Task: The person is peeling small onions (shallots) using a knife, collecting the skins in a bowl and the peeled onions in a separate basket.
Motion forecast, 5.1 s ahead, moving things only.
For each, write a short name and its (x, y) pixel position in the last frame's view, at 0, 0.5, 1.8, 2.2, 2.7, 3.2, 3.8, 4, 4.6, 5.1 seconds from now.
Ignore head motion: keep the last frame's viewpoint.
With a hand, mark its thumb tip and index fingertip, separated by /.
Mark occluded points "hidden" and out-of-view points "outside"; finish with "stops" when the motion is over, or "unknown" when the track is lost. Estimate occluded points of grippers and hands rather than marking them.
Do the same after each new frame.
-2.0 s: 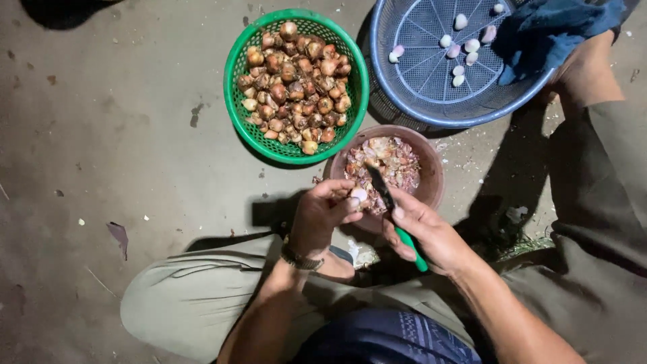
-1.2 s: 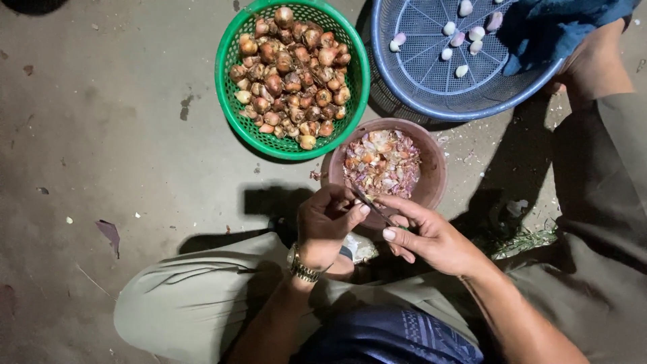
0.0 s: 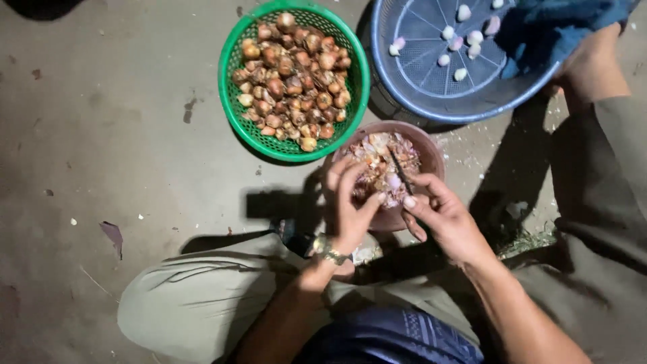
green-handled knife: (408, 191) (399, 214) (397, 220) (398, 211) (391, 212) (391, 215) (391, 213) (391, 212) (391, 217) (395, 208)
small pale shallot: (393, 182) (379, 201) (372, 200) (367, 192) (368, 200) stops
left hand: (384, 201)/(373, 170) (377, 201)/(371, 188) (366, 201)/(365, 191) (364, 200)/(362, 180) (373, 204)/(362, 194) (374, 207)/(366, 190) (373, 207)/(363, 196) (373, 205)/(363, 196) (372, 205)/(365, 190) (370, 202)/(363, 190)
right hand: (412, 205)/(406, 186) (401, 214)/(393, 199) (399, 229)/(386, 187) (408, 221)/(391, 180) (396, 229)/(382, 193) (400, 230)/(387, 186) (394, 231)/(378, 192) (396, 227)/(379, 196) (393, 233)/(378, 190) (397, 224)/(380, 189)

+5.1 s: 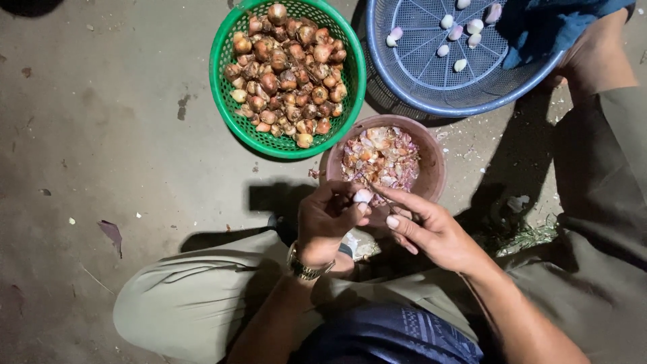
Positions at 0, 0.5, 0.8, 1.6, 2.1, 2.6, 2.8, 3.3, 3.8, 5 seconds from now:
green-handled knife: (391, 207) (386, 210) (395, 206) (390, 217) (385, 221) (396, 214) (387, 221) (397, 210) (394, 207) (380, 204)
small pale shallot: (362, 197) (360, 200) (366, 201) (367, 199) (362, 191) (365, 191) (369, 193) (368, 193) (369, 195) (497, 47)
left hand: (366, 202)/(358, 189) (365, 204)/(358, 196) (364, 206)/(360, 192) (366, 207)/(358, 193) (362, 204)/(352, 185) (369, 199)/(357, 187) (368, 203)/(356, 190) (366, 199)/(357, 190) (364, 200)/(357, 188) (295, 122)/(283, 111)
right hand: (393, 224)/(376, 189) (385, 225)/(368, 192) (396, 215)/(383, 184) (394, 224)/(376, 185) (389, 235)/(374, 189) (397, 224)/(383, 185) (391, 232)/(378, 188) (397, 221)/(386, 183) (394, 210)/(383, 177) (373, 217)/(369, 180)

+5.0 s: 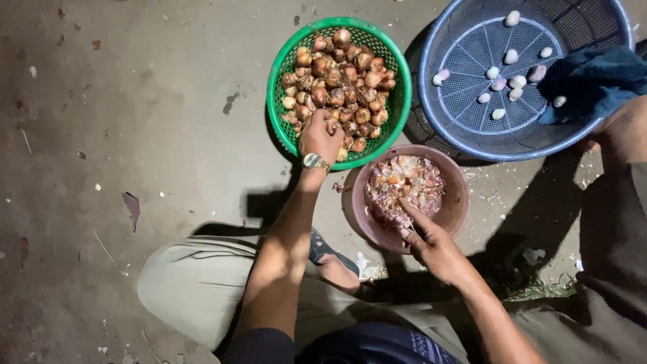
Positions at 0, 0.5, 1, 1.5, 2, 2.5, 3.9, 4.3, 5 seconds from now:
green-handled knife: (412, 221) (416, 214) (417, 225) (424, 216) (426, 222) (444, 221) (420, 224) (424, 224) (439, 211)
two-lobed orange-skinned shallot: (330, 123) (375, 169) (389, 196) (383, 194) (383, 197) (392, 194) (394, 205) (401, 206) (398, 200)
left hand: (339, 130)/(330, 117) (371, 164)/(369, 155) (394, 206)/(387, 186) (387, 204)/(382, 183) (383, 196)/(380, 185) (390, 197)/(386, 187) (407, 212)/(393, 202) (402, 210)/(395, 199) (393, 203)/(394, 189)
right hand: (403, 233)/(405, 197) (422, 216)/(409, 194) (427, 220)/(410, 193) (423, 223)/(420, 184) (435, 226)/(420, 195) (421, 233)/(443, 176) (419, 232)/(410, 205) (428, 229)/(420, 208) (440, 212)/(436, 189)

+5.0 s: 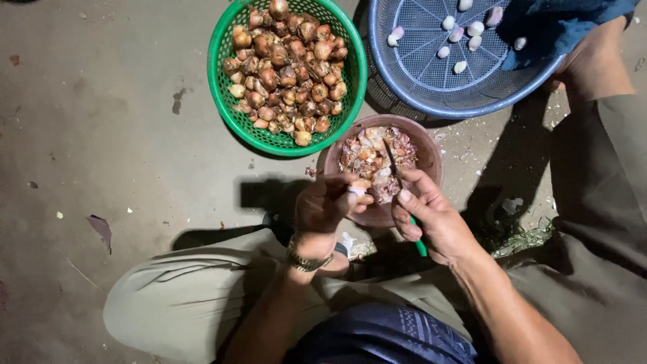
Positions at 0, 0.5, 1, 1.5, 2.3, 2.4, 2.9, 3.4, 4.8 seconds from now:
green-handled knife: (401, 192) (389, 215) (388, 214) (397, 204) (394, 207) (388, 209) (381, 209) (379, 202) (394, 204)
right hand: (403, 193)/(395, 171) (394, 219)/(378, 179) (394, 218)/(378, 181) (402, 208)/(387, 179) (391, 216)/(384, 172) (387, 226)/(379, 178) (384, 226)/(372, 184) (384, 218)/(372, 184) (395, 208)/(382, 177)

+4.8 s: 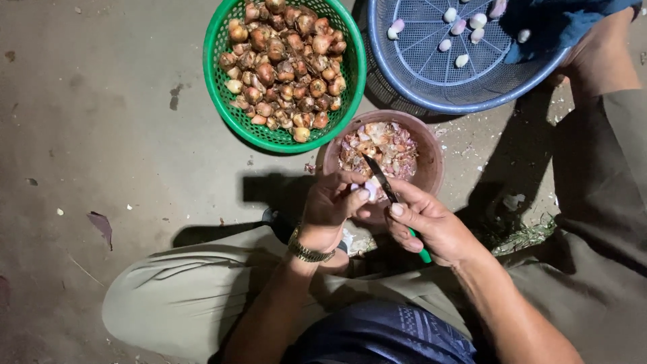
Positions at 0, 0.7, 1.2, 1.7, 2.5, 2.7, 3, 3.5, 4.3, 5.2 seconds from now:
green-handled knife: (395, 203) (386, 209) (392, 205) (383, 211) (379, 209) (379, 212) (381, 209) (383, 211) (396, 212) (392, 212)
two-lobed orange-skinned shallot: (367, 189) (355, 185) (364, 188) (357, 184) (352, 180) (352, 181) (360, 185) stops
left hand: (365, 191)/(364, 178) (359, 188)/(351, 178) (363, 193)/(355, 183) (361, 193)/(347, 181) (357, 187)/(344, 182) (357, 189)/(338, 187) (367, 195)/(343, 189) (367, 195)/(350, 186) (367, 196)/(362, 180) (366, 195)/(359, 179)
right hand: (397, 208)/(383, 176) (388, 224)/(375, 182) (392, 211)/(381, 179) (387, 224)/(374, 182) (380, 225)/(368, 182) (378, 228)/(367, 182) (381, 225)/(371, 179) (380, 226)/(368, 182) (397, 221)/(384, 176) (398, 218)/(384, 177)

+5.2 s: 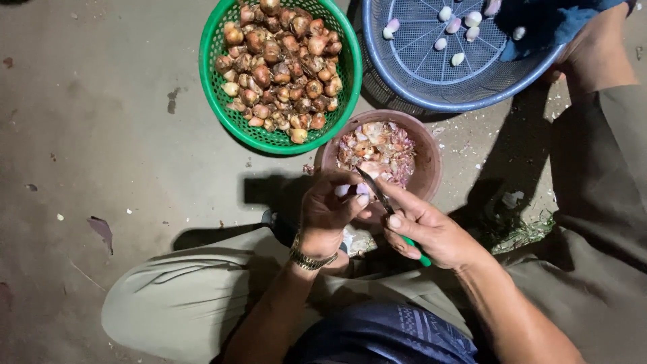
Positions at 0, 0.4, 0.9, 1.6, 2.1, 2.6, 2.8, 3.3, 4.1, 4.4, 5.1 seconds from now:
green-handled knife: (390, 212) (385, 212) (388, 202) (385, 206) (404, 193) (385, 210) (395, 203) (385, 211) (398, 210) (388, 206) (381, 211)
right hand: (396, 218)/(381, 177) (391, 225)/(379, 178) (389, 215)/(375, 179) (388, 221)/(373, 186) (405, 204)/(396, 166) (392, 224)/(374, 189) (399, 213)/(382, 180) (392, 228)/(374, 193) (406, 213)/(386, 172) (396, 213)/(379, 184) (391, 225)/(378, 180)

